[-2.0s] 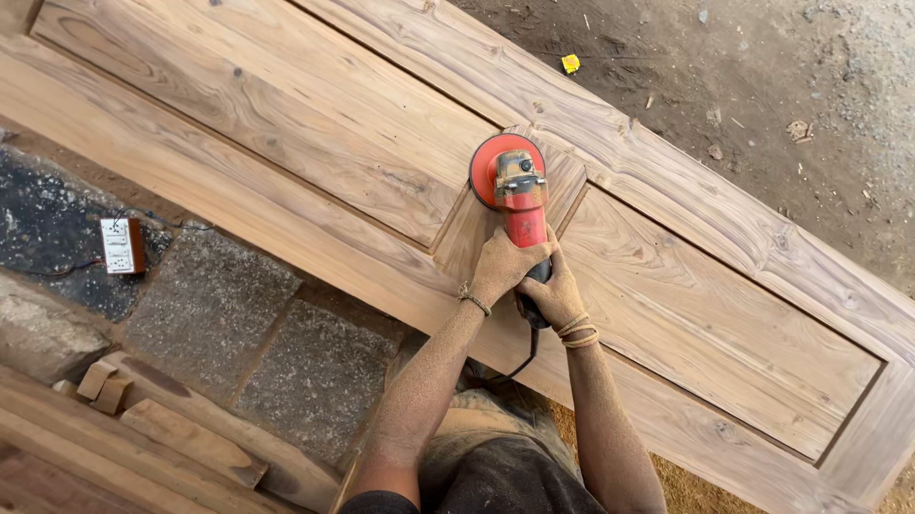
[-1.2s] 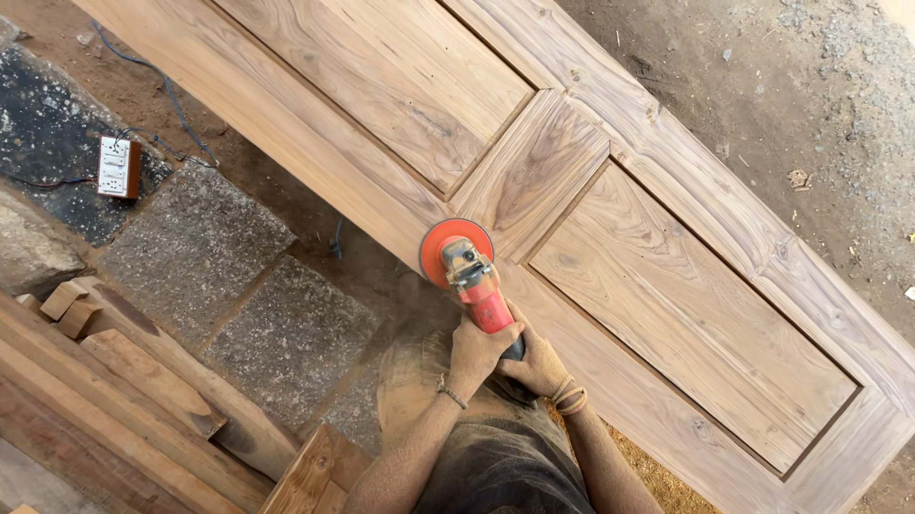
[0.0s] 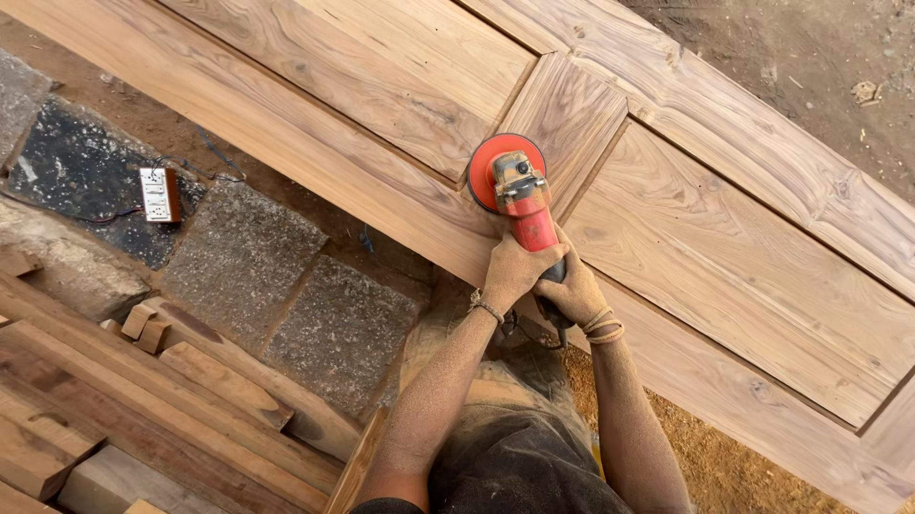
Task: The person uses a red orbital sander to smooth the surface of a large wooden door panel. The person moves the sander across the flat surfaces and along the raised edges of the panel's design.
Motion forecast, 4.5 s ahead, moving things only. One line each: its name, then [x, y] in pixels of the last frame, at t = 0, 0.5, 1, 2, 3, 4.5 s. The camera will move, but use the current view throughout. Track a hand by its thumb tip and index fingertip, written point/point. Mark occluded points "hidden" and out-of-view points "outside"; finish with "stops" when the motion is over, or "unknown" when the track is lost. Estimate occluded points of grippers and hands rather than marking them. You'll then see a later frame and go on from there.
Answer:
red electric disc sander: [522, 196] [489, 281] [515, 290] [569, 148] [553, 203] [526, 257]
left hand: [563, 252]/[518, 233] [537, 329]/[503, 304] [556, 346]/[522, 316] [608, 207]/[575, 188] [598, 258]/[561, 239] [579, 307]/[543, 283]
right hand: [534, 284]/[553, 229] [511, 363]/[529, 299] [526, 372]/[553, 310] [568, 243]/[599, 186] [566, 291]/[590, 230] [549, 340]/[569, 279]

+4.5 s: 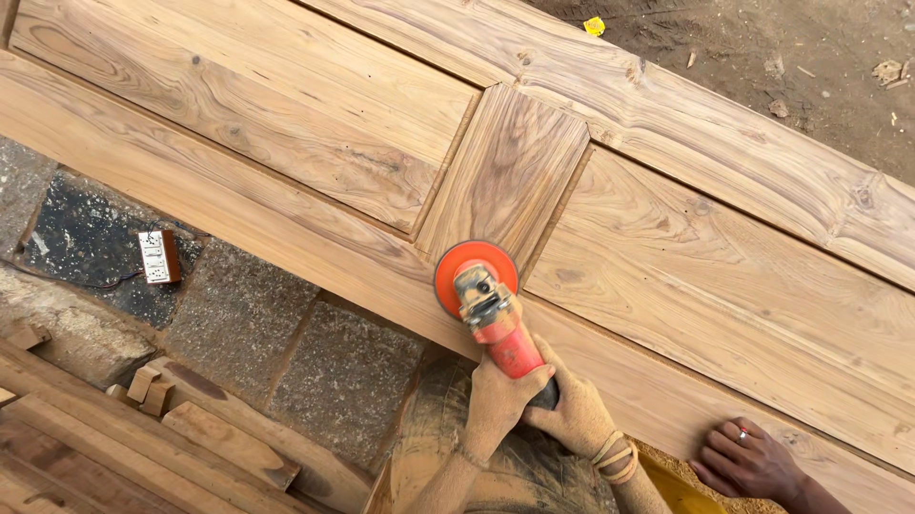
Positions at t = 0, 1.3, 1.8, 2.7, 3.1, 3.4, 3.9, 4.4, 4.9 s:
red electric disc sander: [489, 311] [496, 292] [468, 354] [550, 194] [487, 282] [465, 354] [572, 171] [593, 211] [520, 302]
left hand: [550, 369]/[513, 337] [547, 360]/[503, 337] [522, 409]/[483, 377] [589, 267]/[537, 244] [535, 348]/[492, 325] [516, 414]/[479, 382] [611, 240]/[558, 221] [634, 282]/[581, 264] [572, 371]/[523, 345]
right hand: [519, 409]/[540, 332] [511, 394]/[536, 324] [495, 453]/[515, 374] [545, 297]/[574, 246] [505, 384]/[529, 315] [488, 455]/[510, 376] [566, 270]/[595, 224] [586, 314]/[612, 265] [533, 401]/[557, 336]

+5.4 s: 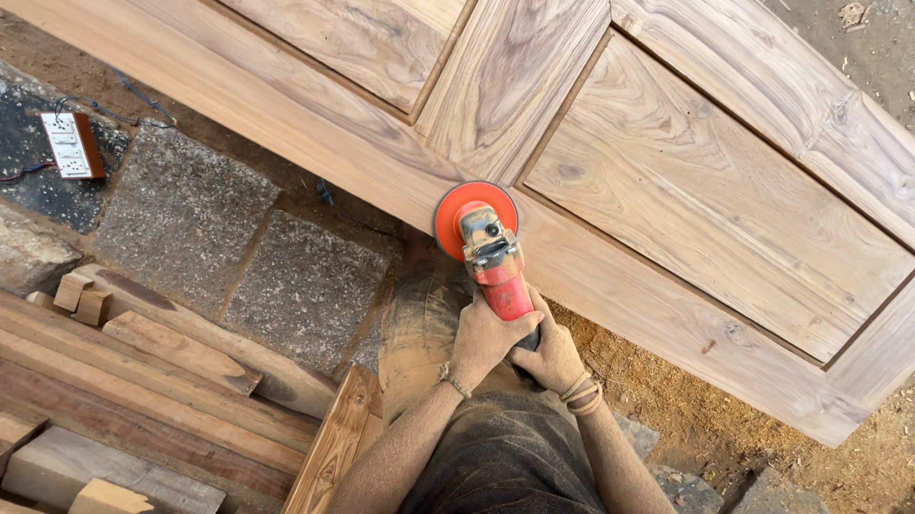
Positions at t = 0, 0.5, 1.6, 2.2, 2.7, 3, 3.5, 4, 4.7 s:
red electric disc sander: [492, 257] [623, 35] [597, 312] [474, 237] [110, 185] [165, 216] [50, 172] outside outside
left hand: [540, 316]/[494, 283] [646, 117]/[593, 103] [612, 385]/[580, 357] [476, 310]/[445, 280] [149, 273]/[123, 233] [183, 320]/[162, 273] [70, 278]/[75, 225] outside outside
right hand: [506, 349]/[529, 283] [596, 140]/[616, 120] [567, 392]/[591, 367] [438, 326]/[466, 304] [160, 315]/[187, 240] [192, 341]/[225, 265] [77, 310]/[129, 221] outside outside

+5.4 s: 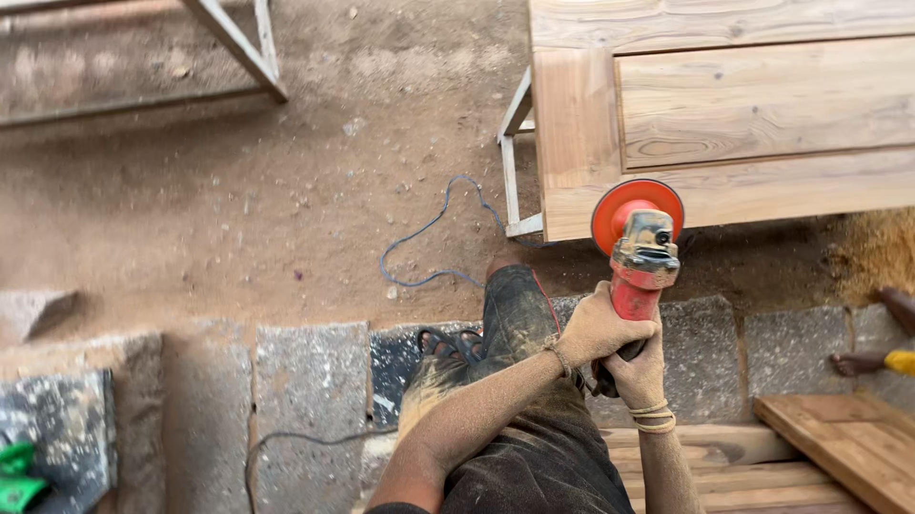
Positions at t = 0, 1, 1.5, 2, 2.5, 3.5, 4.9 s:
red electric disc sander: [643, 261] [584, 117] [575, 44] [590, 91] [586, 149] [554, 103] [565, 202]
left hand: [653, 329]/[616, 300] [566, 149]/[547, 136] [554, 67]/[553, 59] [565, 124]/[555, 119] [556, 180]/[550, 169] [521, 124]/[513, 115] [525, 216]/[518, 200]
right hand: [600, 350]/[646, 304] [517, 139]/[568, 147] [509, 64]/[557, 82] [527, 107]/[579, 122] [523, 157]/[577, 170] [485, 102]/[537, 123] [493, 185]/[529, 210]

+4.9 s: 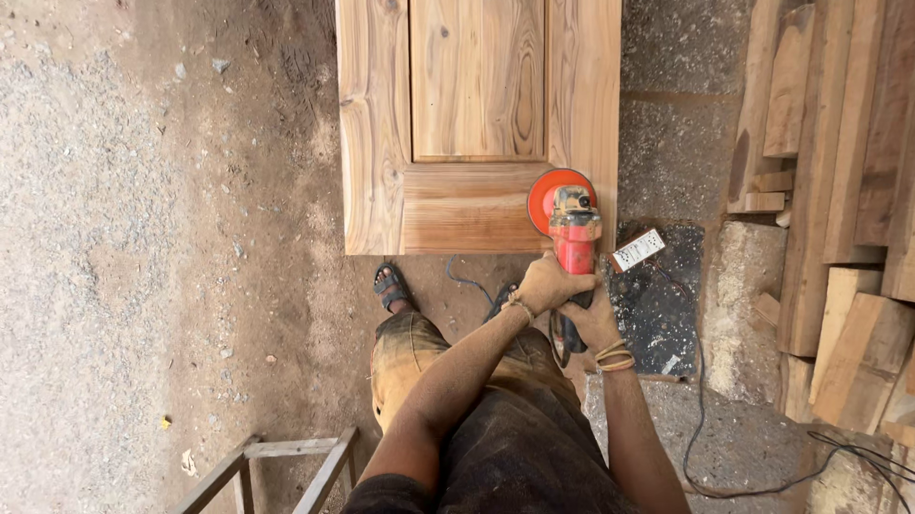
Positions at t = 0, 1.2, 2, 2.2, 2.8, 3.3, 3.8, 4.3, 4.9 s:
red electric disc sander: [573, 226] [578, 245] [420, 263] [420, 256] [602, 251] [428, 251] [459, 242] [559, 243] [493, 248]
left hand: [596, 281]/[559, 272] [612, 300]/[579, 289] [463, 298]/[443, 293] [465, 290]/[441, 282] [628, 309]/[584, 294] [468, 290]/[447, 287] [501, 284]/[477, 278] [596, 295]/[566, 280] [533, 294]/[509, 287]
right hand: [552, 308]/[576, 265] [572, 330]/[599, 285] [448, 340]/[457, 278] [454, 334]/[461, 268] [582, 329]/[610, 292] [448, 329]/[461, 271] [479, 325]/[494, 263] [558, 329]/[582, 276] [505, 332]/[522, 277]

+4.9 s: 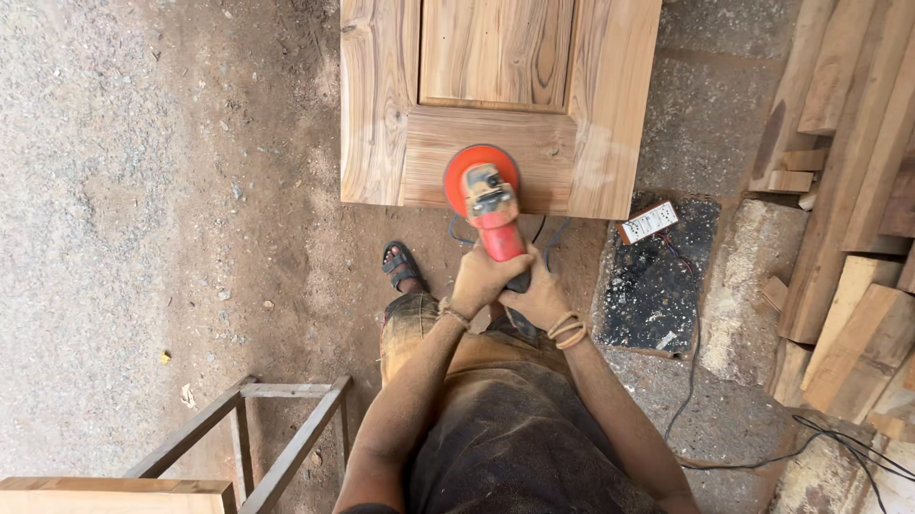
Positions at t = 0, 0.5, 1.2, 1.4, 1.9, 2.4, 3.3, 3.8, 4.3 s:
red electric disc sander: [492, 207] [460, 184] [606, 225] [549, 234] [435, 228] [545, 232] [437, 247] [416, 227] [536, 234]
left hand: [529, 259]/[504, 250] [501, 234]/[478, 222] [620, 291]/[587, 266] [571, 292]/[539, 272] [475, 274]/[452, 259] [577, 293]/[548, 272] [461, 300]/[431, 285] [452, 274]/[429, 261] [569, 292]/[541, 269]
right hand: [496, 297]/[519, 241] [477, 272]/[499, 213] [572, 306]/[605, 276] [525, 317]/[551, 288] [454, 312]/[473, 261] [537, 322]/[565, 286] [432, 334]/[453, 303] [427, 315]/[453, 266] [531, 324]/[557, 288]

